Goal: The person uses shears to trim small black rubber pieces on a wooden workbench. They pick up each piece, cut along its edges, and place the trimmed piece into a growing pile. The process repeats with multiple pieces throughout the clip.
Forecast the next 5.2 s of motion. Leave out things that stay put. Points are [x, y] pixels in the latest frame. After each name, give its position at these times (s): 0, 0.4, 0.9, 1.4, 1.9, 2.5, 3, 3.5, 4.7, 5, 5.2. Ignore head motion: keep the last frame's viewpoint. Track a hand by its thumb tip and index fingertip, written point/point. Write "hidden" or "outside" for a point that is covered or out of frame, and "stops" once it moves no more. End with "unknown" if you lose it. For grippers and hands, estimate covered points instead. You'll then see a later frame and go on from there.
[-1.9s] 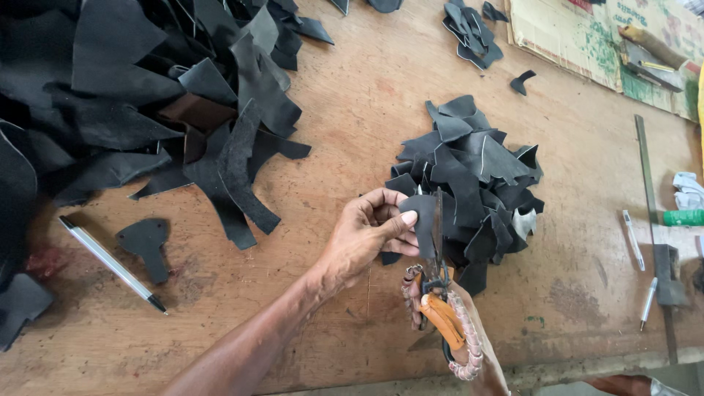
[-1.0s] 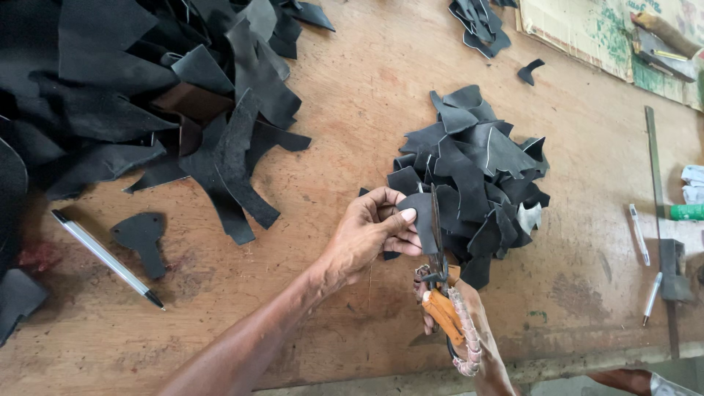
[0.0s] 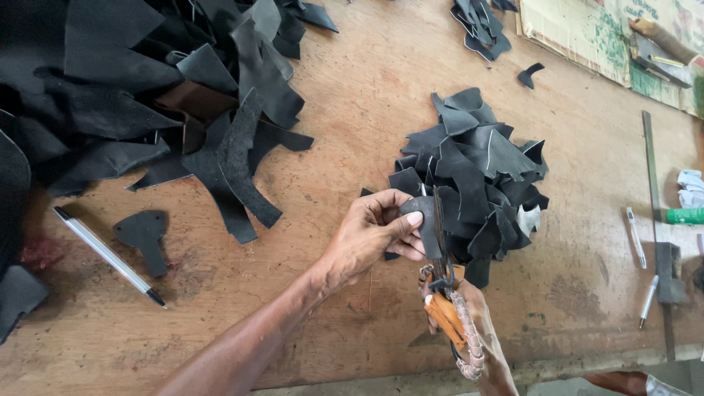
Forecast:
shears with orange wrapped handles: [443, 284] [444, 282] [440, 279] [439, 278] [436, 283] [442, 281] [445, 282] [447, 288] [442, 271] [452, 278] [462, 278]
small black rubber piece: [425, 220] [426, 220] [426, 220] [427, 221] [427, 227] [427, 228] [424, 229] [428, 235] [435, 253] [583, 75] hidden
left hand: [417, 214]/[422, 212] [417, 216]/[419, 215] [417, 218]/[413, 219] [415, 221]/[422, 215] [420, 218]/[423, 219] [417, 221]/[425, 218] [417, 220]/[426, 215] [430, 241]/[432, 225] [439, 256]/[441, 240] [521, 120]/[508, 70] [470, 146]/[472, 122]
right hand: [440, 285]/[427, 285] [434, 288]/[423, 287] [426, 285]/[417, 288] [425, 288]/[416, 290] [428, 289]/[416, 287] [436, 291]/[425, 291] [433, 298]/[427, 295] [449, 296]/[433, 294] [450, 281]/[420, 272] [458, 284]/[429, 275] [482, 294]/[441, 274]

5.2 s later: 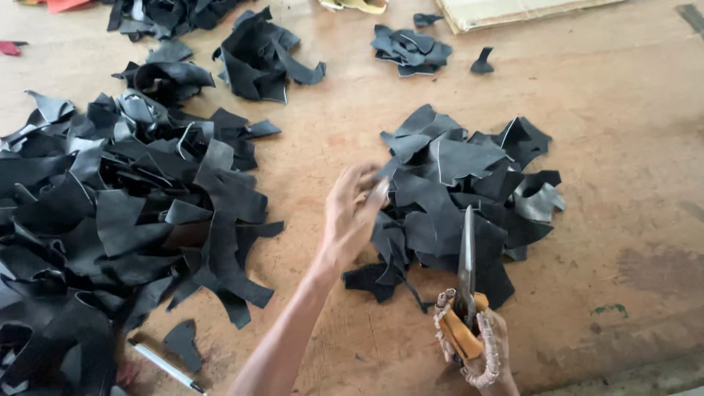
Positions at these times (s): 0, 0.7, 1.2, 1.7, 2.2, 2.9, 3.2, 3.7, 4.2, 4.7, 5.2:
shears with orange wrapped handles: [466, 297] [465, 302] [534, 311] [482, 302] [457, 297] [426, 274] [436, 266] [433, 265] [437, 268] [428, 264] [413, 263]
small black rubber piece: [371, 280] [371, 280] [371, 280] [383, 315] [369, 259] [371, 265] [372, 267] [370, 271] [377, 275] [368, 275] [360, 270]
left hand: [384, 183]/[379, 161] [395, 314]/[405, 295] [411, 334]/[425, 306] [351, 313]/[375, 293] [363, 285]/[368, 281] [358, 281]/[368, 282] [358, 290]/[369, 274] [358, 294]/[370, 270] [363, 293]/[348, 261] [355, 295]/[346, 261] [354, 294]/[363, 277]
right hand: [488, 310]/[449, 298] [480, 318]/[454, 310] [544, 315]/[507, 306] [501, 316]/[470, 312] [472, 304]/[445, 305] [436, 285]/[414, 284] [461, 279]/[419, 282] [442, 289]/[420, 283] [450, 287]/[425, 282] [444, 284]/[413, 282] [435, 274]/[399, 283]

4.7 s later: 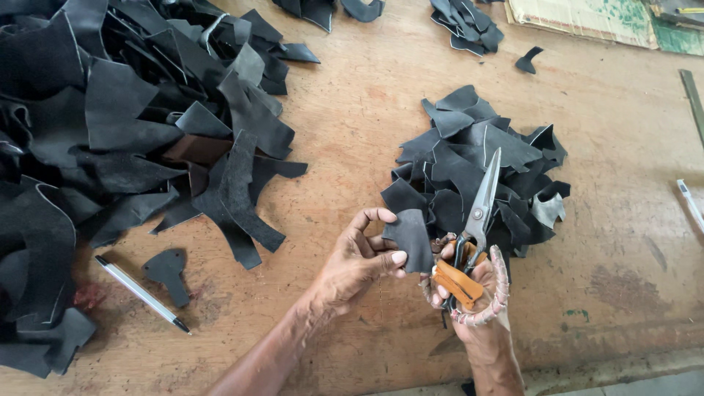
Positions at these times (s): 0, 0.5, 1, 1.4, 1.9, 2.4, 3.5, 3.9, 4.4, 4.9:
shears with orange wrapped handles: [471, 240] [458, 236] [435, 295] [429, 296] [435, 304] [432, 305] [441, 305] [443, 305] [443, 306] [438, 301]
small black rubber piece: [409, 239] [403, 232] [364, 201] [369, 203] [383, 212] [381, 213] [387, 219] [386, 220] [387, 220] [394, 230]
left hand: [402, 255]/[393, 219] [402, 254]/[412, 239] [383, 227]/[367, 203] [388, 234]/[374, 206] [383, 226]/[372, 204] [381, 224]/[368, 189] [390, 235]/[379, 197] [390, 234]/[378, 198] [389, 235]/[379, 199] [396, 245]/[388, 207]
right hand: [488, 263]/[448, 254] [479, 251]/[438, 253] [427, 331]/[435, 313] [431, 323]/[431, 315] [433, 321]/[425, 312] [421, 326]/[423, 318] [442, 322]/[433, 316] [439, 326]/[433, 315] [440, 329]/[436, 317] [444, 313]/[432, 313]

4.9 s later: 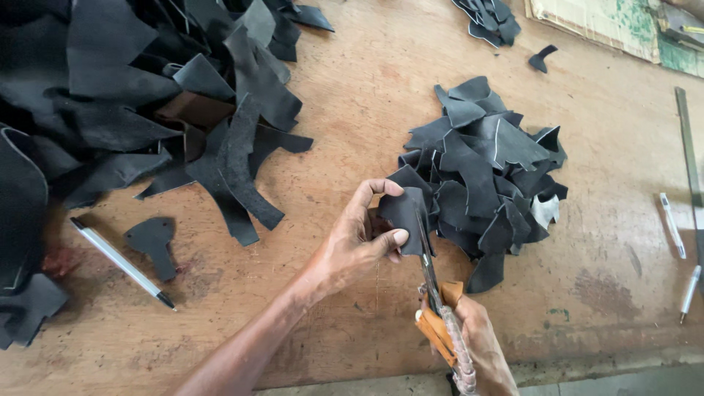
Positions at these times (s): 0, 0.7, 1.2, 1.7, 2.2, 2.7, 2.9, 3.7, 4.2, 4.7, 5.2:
shears with orange wrapped handles: [433, 293] [435, 291] [433, 287] [430, 276] [430, 276] [431, 277] [433, 278] [429, 277] [432, 277] [441, 281] [447, 290]
small black rubber piece: [405, 218] [402, 217] [405, 221] [404, 223] [404, 224] [403, 226] [405, 227] [412, 226] [410, 223] [413, 226] [412, 236]
left hand: [405, 234]/[399, 194] [401, 231]/[392, 191] [403, 227]/[395, 196] [399, 216]/[392, 195] [390, 206]/[401, 210] [391, 209]/[398, 209] [392, 210]/[399, 210] [394, 214]/[407, 214] [390, 213]/[407, 212] [396, 215]/[413, 211] [400, 222]/[415, 215]
right hand: [439, 305]/[426, 304] [433, 306]/[424, 302] [426, 302]/[418, 296] [436, 277]/[415, 283] [423, 281]/[410, 283] [423, 284]/[412, 285] [425, 285]/[413, 288] [418, 287]/[408, 292] [423, 288]/[415, 290] [438, 295]/[427, 294] [445, 301]/[434, 297]

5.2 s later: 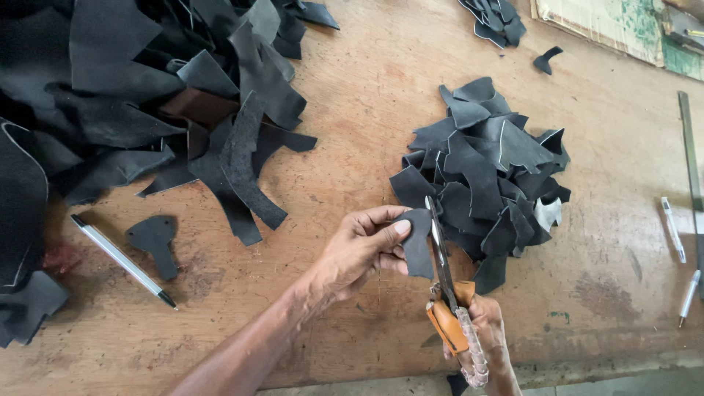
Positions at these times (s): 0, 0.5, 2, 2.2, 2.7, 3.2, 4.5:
shears with orange wrapped handles: [449, 293] [469, 290] [436, 284] [436, 285] [435, 285] [433, 283] [439, 296]
small black rubber piece: [417, 239] [414, 229] [396, 211] [404, 210] [405, 208] [406, 210] [411, 214]
left hand: [405, 225]/[419, 218] [401, 231]/[401, 214] [392, 214]/[400, 209] [404, 226]/[410, 206] [403, 227]/[403, 208] [404, 229]/[404, 212] [405, 226]/[408, 217]
right hand: [447, 304]/[435, 299] [470, 301]/[448, 298] [429, 304]/[420, 296] [428, 310]/[419, 299] [432, 303]/[420, 296] [423, 309]/[417, 301] [446, 301]/[426, 303]

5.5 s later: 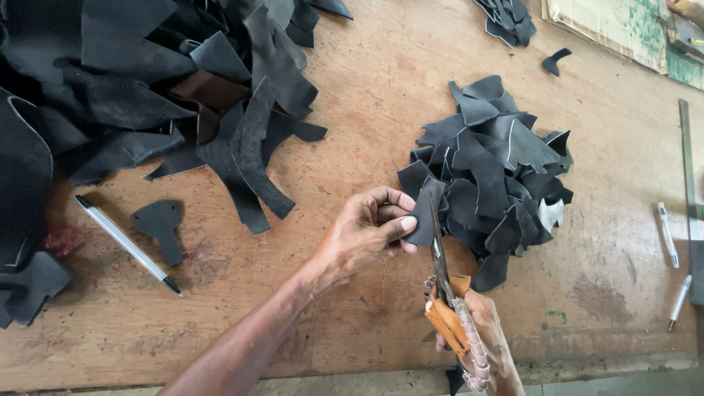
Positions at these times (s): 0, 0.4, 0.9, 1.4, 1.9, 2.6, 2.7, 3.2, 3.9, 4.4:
small black rubber piece: [424, 215] [422, 221] [424, 226] [428, 234] [428, 232] [431, 227] [431, 227] [433, 227] [431, 228] [426, 248]
left hand: [413, 219]/[414, 210] [411, 223]/[412, 213] [413, 225]/[414, 217] [420, 235]/[418, 228] [419, 230]/[418, 230] [418, 229]/[420, 226] [417, 230]/[421, 225] [420, 230]/[423, 225] [420, 230]/[423, 225] [429, 243]/[430, 243]
right hand: [444, 300]/[429, 291] [451, 302]/[436, 303] [462, 309]/[443, 306] [446, 295]/[432, 297] [459, 324]/[430, 323] [435, 299]/[422, 306] [435, 300]/[422, 308] [440, 304]/[425, 305] [433, 302]/[425, 310] [430, 300]/[420, 298]

